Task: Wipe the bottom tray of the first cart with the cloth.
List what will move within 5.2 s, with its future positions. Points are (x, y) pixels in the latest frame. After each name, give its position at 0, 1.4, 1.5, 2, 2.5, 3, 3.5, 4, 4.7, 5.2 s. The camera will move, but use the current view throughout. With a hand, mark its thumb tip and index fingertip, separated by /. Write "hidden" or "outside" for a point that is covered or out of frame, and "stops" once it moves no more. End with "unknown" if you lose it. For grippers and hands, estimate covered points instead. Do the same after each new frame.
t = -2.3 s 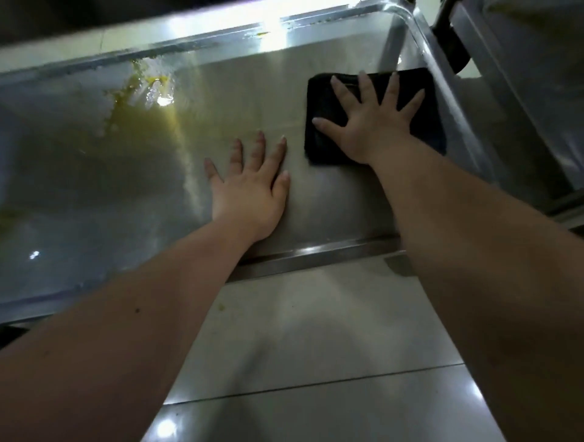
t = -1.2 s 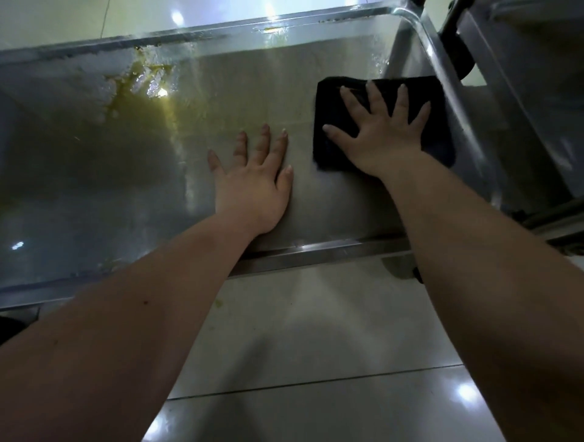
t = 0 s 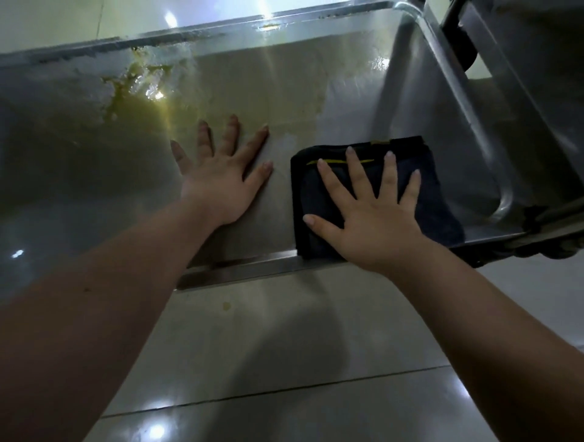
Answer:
dark folded cloth with yellow stripe: (370, 199) (338, 113) (338, 113) (346, 202) (325, 117) (413, 100) (351, 129) (350, 190) (461, 183) (297, 206)
left hand: (269, 160)/(263, 124) (259, 160)/(250, 122) (259, 160)/(250, 123) (257, 156)/(252, 121) (256, 156)/(243, 119) (260, 156)/(250, 118) (259, 157)/(249, 119) (257, 159)/(246, 123) (240, 192)/(239, 155) (218, 173)/(215, 137)
right hand: (308, 212)/(325, 158) (280, 120)/(300, 82) (280, 119)/(300, 81) (282, 214)/(302, 161) (269, 124)/(286, 84) (358, 102)/(378, 68) (303, 149)/(310, 105) (294, 209)/(305, 153) (399, 198)/(417, 145) (227, 232)/(249, 170)

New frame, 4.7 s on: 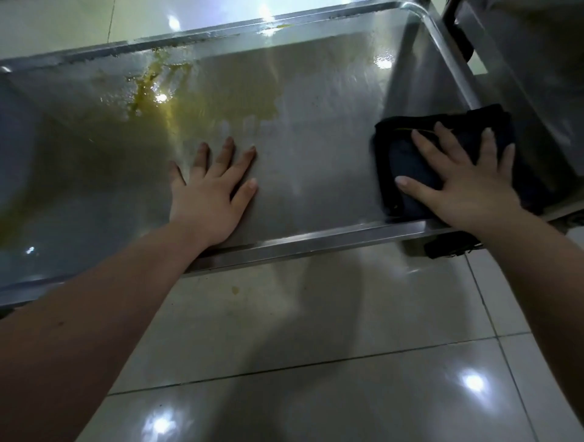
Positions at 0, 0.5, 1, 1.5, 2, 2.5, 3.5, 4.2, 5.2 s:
dark folded cloth with yellow stripe: (456, 166) (305, 189) (303, 186) (234, 189) (218, 217) (223, 132) (240, 122) (220, 132) (146, 207)
left hand: (252, 178)/(250, 144) (233, 158)/(229, 126) (329, 190)/(327, 151) (257, 190)/(256, 150) (265, 218)/(252, 173) (265, 125)/(253, 93) (280, 121)/(271, 91) (255, 126)/(246, 98) (187, 209)/(181, 166)
right hand: (399, 180)/(415, 133) (241, 213)/(260, 156) (355, 152)/(358, 130) (321, 181)/(336, 137) (288, 160)/(299, 119) (290, 162)/(299, 122) (298, 160)/(308, 123) (299, 160)/(305, 122) (215, 154)/(220, 130)

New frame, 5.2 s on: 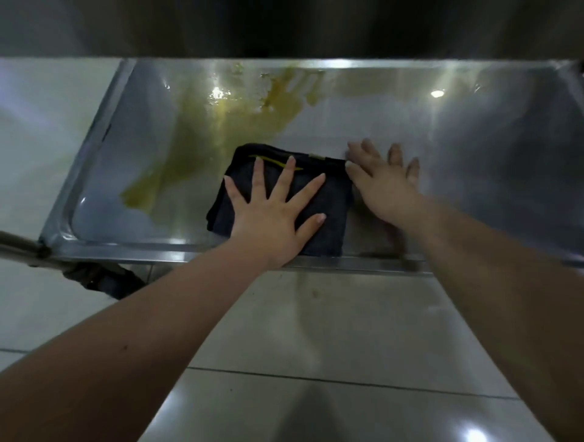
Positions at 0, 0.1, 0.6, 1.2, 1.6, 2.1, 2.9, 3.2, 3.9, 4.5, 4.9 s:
dark folded cloth with yellow stripe: (283, 200) (283, 201) (273, 179) (236, 198) (219, 212) (230, 127) (181, 209) (198, 144) (180, 170) (163, 215) (167, 209)
left hand: (324, 211)/(321, 169) (324, 211)/(321, 168) (314, 184)/(308, 145) (275, 209)/(274, 169) (261, 226)/(259, 182) (267, 130)/(257, 109) (223, 222)/(222, 180) (239, 149)/(234, 117) (218, 177)/(217, 142) (205, 238)/(207, 194) (211, 230)/(211, 184)
right hand: (349, 162)/(351, 140) (350, 169)/(351, 146) (352, 168)/(358, 143) (341, 173)/(351, 142) (296, 167)/(299, 138) (299, 169)/(302, 140) (274, 171)/(282, 142) (277, 168)/(283, 139) (275, 170)/(283, 141) (276, 169)/(282, 139) (268, 191)/(275, 156)

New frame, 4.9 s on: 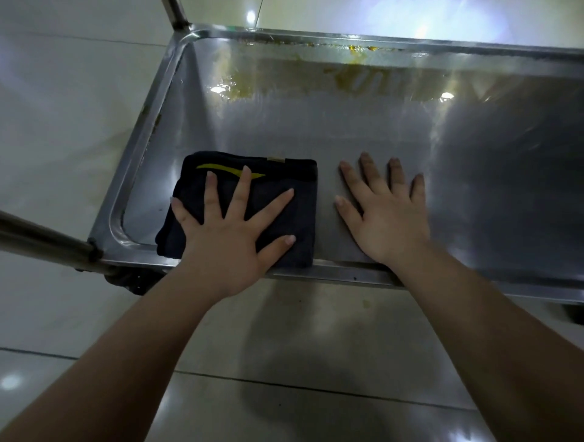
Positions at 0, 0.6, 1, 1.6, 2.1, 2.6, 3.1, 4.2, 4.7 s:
dark folded cloth with yellow stripe: (241, 210) (256, 138) (207, 200) (202, 204) (211, 147) (174, 209) (204, 144) (190, 229) (365, 235)
left hand: (290, 236)/(286, 184) (305, 152)/(297, 114) (255, 225)/(251, 179) (266, 194)/(251, 150) (273, 137)/(258, 101) (238, 208)/(233, 161) (260, 140)/(251, 103) (262, 234)/(250, 179) (354, 204)/(346, 159)
right hand: (339, 195)/(346, 157) (337, 194)/(343, 156) (337, 194)/(345, 155) (310, 176)/(318, 144) (300, 171)/(312, 138) (301, 174)/(312, 141) (302, 175)/(314, 143) (421, 212)/(425, 176) (408, 194)/(412, 162)

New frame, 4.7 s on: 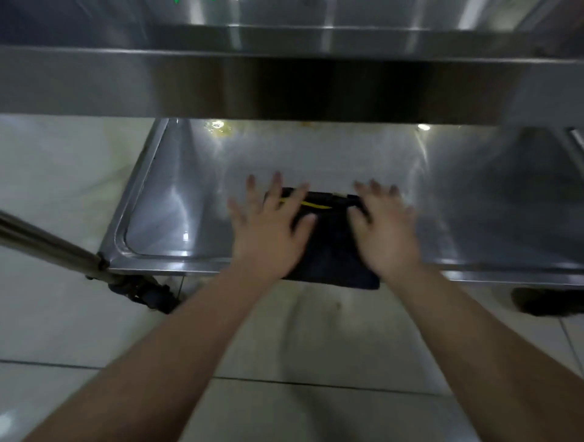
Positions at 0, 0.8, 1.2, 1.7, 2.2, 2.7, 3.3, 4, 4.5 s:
dark folded cloth with yellow stripe: (321, 237) (498, 227) (375, 226) (432, 225) (433, 224) (534, 232) (573, 236) (515, 234) (529, 241)
left hand: (309, 212)/(303, 179) (311, 214)/(306, 184) (309, 216)/(304, 185) (333, 215)/(334, 186) (365, 220)/(359, 191) (382, 225)/(370, 191) (412, 211)/(407, 184) (442, 214)/(430, 189) (509, 263)/(521, 235)
right hand: (349, 203)/(354, 179) (449, 232)/(453, 199) (330, 240)/(329, 202) (394, 239)/(392, 202) (398, 236)/(400, 200) (494, 235)/(501, 201) (534, 235)/(544, 203) (532, 284)/(517, 230) (566, 267)/(559, 258)

